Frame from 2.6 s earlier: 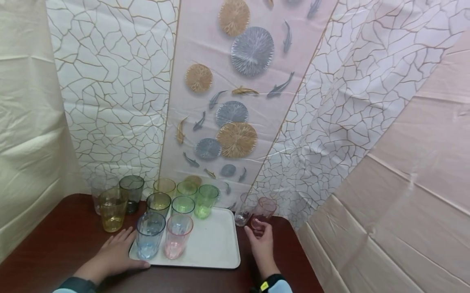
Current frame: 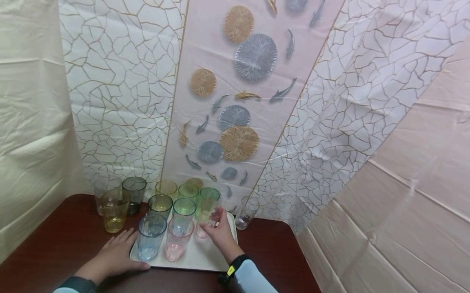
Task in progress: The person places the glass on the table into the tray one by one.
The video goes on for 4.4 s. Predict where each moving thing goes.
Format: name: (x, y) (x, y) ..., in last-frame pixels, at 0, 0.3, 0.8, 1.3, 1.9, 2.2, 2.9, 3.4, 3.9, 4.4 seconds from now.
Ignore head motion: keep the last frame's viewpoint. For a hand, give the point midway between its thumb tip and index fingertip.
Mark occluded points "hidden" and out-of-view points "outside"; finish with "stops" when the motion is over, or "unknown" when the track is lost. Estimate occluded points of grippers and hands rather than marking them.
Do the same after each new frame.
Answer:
clear glass: (246, 213) (246, 213) (246, 213) (246, 213) (246, 213) (247, 213) (233, 234) (210, 242) (204, 243) (204, 244)
right hand: (213, 215) (210, 218) (212, 217) (246, 221) (253, 206) (253, 206) (238, 224) (216, 233) (208, 235) (208, 235)

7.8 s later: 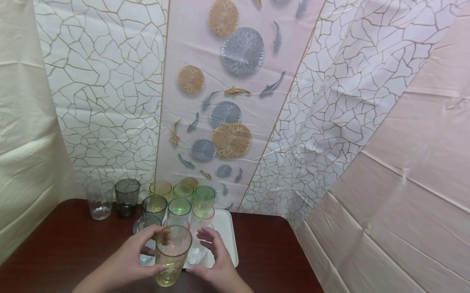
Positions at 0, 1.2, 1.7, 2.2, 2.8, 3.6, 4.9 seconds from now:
yellow glass: (172, 255) (222, 256) (231, 221) (224, 202) stops
left hand: (174, 248) (151, 245) (139, 243) (139, 244) (138, 245) (141, 244) (102, 194)
right hand: (201, 246) (230, 250) (241, 215) (232, 198) (230, 200) (236, 224) (231, 255)

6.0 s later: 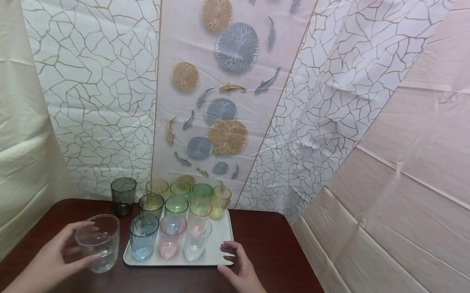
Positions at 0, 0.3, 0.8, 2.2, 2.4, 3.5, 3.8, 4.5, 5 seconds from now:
clear glass: (100, 243) (138, 256) (185, 266) (227, 224) (223, 217) (221, 216) stops
left hand: (105, 239) (143, 250) (186, 261) (145, 254) (145, 254) (144, 250) (140, 249) (136, 242) (123, 194)
right hand: (227, 252) (212, 254) (194, 266) (232, 218) (230, 212) (226, 214) (236, 216) (227, 251) (220, 254)

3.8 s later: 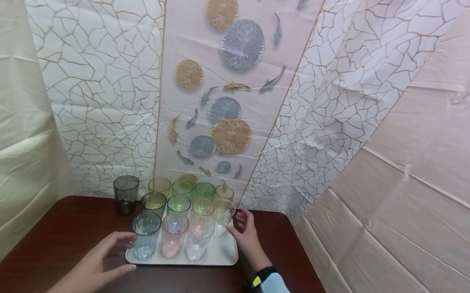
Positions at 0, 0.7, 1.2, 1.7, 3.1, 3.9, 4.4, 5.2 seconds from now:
dark gray glass: (126, 195) (126, 195) (126, 195) (126, 194) (141, 245) (183, 256) (217, 251) (224, 237)
left hand: (143, 248) (138, 242) (126, 193) (130, 186) (148, 237) (184, 247) (144, 236) (133, 238)
right hand: (239, 216) (229, 252) (223, 254) (222, 256) (207, 249) (190, 252) (223, 245) (230, 233)

